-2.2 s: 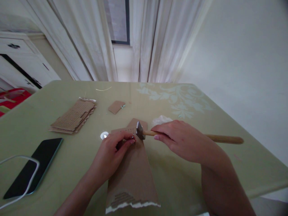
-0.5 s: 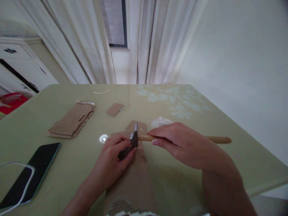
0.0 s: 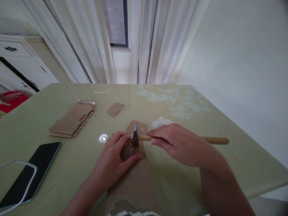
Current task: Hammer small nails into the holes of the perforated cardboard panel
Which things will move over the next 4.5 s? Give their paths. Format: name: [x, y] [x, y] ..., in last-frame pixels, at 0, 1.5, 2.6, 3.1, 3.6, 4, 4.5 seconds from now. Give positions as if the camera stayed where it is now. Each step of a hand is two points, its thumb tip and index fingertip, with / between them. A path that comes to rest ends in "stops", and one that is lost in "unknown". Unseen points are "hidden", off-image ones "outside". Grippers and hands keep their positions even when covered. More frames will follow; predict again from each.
wooden-handled hammer: [168, 139] [165, 142] [159, 140] hidden hidden hidden hidden
large perforated cardboard panel: [131, 172] [134, 175] [129, 174] [112, 153] [118, 141] [116, 143] [115, 145]
left hand: [140, 153]/[135, 140] [125, 150]/[126, 146] [105, 150]/[120, 156] [103, 131]/[101, 145] [114, 128]/[117, 134] [111, 129]/[115, 134] [111, 132]/[111, 141]
right hand: [150, 140]/[146, 143] [154, 135]/[149, 127] [141, 155]/[139, 148] [130, 118]/[129, 114] [127, 118]/[126, 116] [122, 125]/[122, 122] [121, 127]/[122, 123]

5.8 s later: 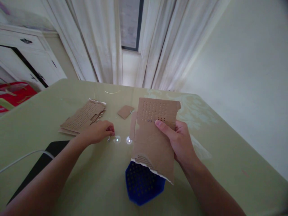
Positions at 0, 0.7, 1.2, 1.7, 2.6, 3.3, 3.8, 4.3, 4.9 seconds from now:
large perforated cardboard panel: [155, 137] [150, 152] [150, 154] [154, 142] [155, 143] stops
left hand: [113, 133]/[112, 135] [138, 133]/[140, 137] [138, 136]/[127, 147] [100, 148]/[100, 140] unknown
right hand: [155, 121]/[154, 122] [151, 130]/[146, 129] [150, 132]/[146, 130] [157, 121]/[152, 122] [158, 122]/[154, 122] stops

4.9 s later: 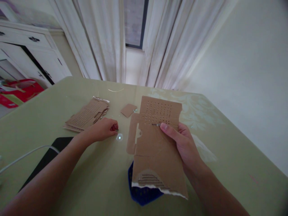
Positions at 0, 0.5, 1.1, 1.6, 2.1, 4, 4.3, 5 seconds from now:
large perforated cardboard panel: [158, 145] [152, 157] [152, 146] [153, 151] [157, 145] [144, 164] [147, 152] [151, 147]
left hand: [115, 132]/[116, 133] [137, 135]/[139, 135] [125, 118]/[129, 113] [135, 151]/[149, 149] [109, 127]/[105, 128] [134, 142]/[134, 143] [120, 111]/[123, 106] [114, 125]/[119, 122]
right hand: [161, 123]/[156, 123] [154, 133]/[150, 130] [151, 131]/[150, 130] [148, 139]/[149, 142] [159, 126]/[158, 126] [153, 138]/[149, 129] [155, 129]/[152, 123] [160, 125]/[157, 120]

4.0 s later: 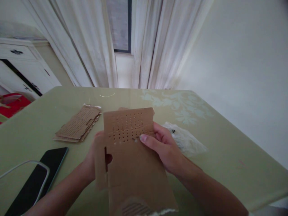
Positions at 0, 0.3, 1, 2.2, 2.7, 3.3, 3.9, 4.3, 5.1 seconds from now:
large perforated cardboard panel: [134, 163] [137, 152] [141, 147] [125, 164] [127, 166] [146, 139] [130, 163] [131, 161] [150, 166]
left hand: [124, 144]/[126, 145] [108, 115]/[110, 110] [101, 129]/[107, 126] unknown
right hand: [140, 137]/[136, 129] [142, 129]/[140, 123] [147, 124]/[145, 120] [142, 140]/[135, 127] [142, 140]/[136, 127] [157, 120]/[155, 113] [137, 147]/[140, 150] [135, 144]/[138, 145] [146, 144]/[144, 140]

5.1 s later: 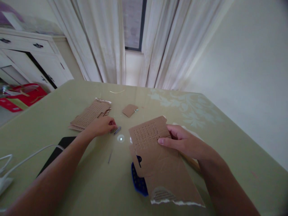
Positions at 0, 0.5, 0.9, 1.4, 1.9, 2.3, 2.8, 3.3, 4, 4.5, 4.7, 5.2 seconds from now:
large perforated cardboard panel: [160, 162] [163, 166] [163, 166] [157, 169] [150, 173] [149, 176] [151, 177] [151, 176] [149, 163] stops
small steel nail: [110, 157] [116, 154] [124, 140] hidden hidden hidden hidden hidden hidden hidden hidden hidden
left hand: [116, 126]/[113, 128] [110, 152]/[116, 148] [117, 143]/[119, 144] [117, 133]/[115, 135] [126, 128]/[122, 133] [137, 134]/[136, 136] [142, 149]/[142, 136] [146, 174]/[152, 137] [146, 163]/[149, 130] [114, 126]/[112, 127] [116, 128]/[113, 129] [118, 127]/[115, 128]
right hand: [157, 141]/[154, 138] [157, 139]/[160, 144] [158, 142]/[156, 141] [153, 144]/[166, 148] [151, 148]/[163, 152] [160, 131]/[167, 140] [159, 137]/[161, 135] [159, 138]/[160, 135] [158, 138]/[161, 134] stops

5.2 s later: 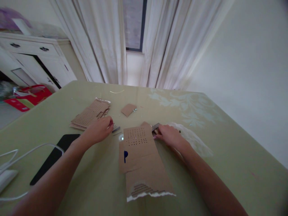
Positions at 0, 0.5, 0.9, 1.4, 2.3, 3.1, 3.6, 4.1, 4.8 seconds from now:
wooden-handled hammer: [175, 148] [175, 148] [175, 148] [175, 148] [165, 121] [160, 138] [158, 131] [157, 140] [165, 134]
left hand: [116, 125]/[113, 126] [127, 139]/[127, 141] [126, 141]/[128, 143] [126, 141]/[128, 144] [128, 142]/[131, 145] [128, 145]/[131, 148] [134, 157]/[133, 136] [134, 158]/[133, 135] [118, 136]/[120, 140]
right hand: [155, 136]/[158, 132] [155, 136]/[158, 133] [155, 137]/[158, 134] [155, 137]/[158, 133] [154, 125]/[151, 129] [140, 138]/[141, 141] [143, 134]/[138, 134] [138, 142]/[137, 142] [146, 134]/[142, 134]

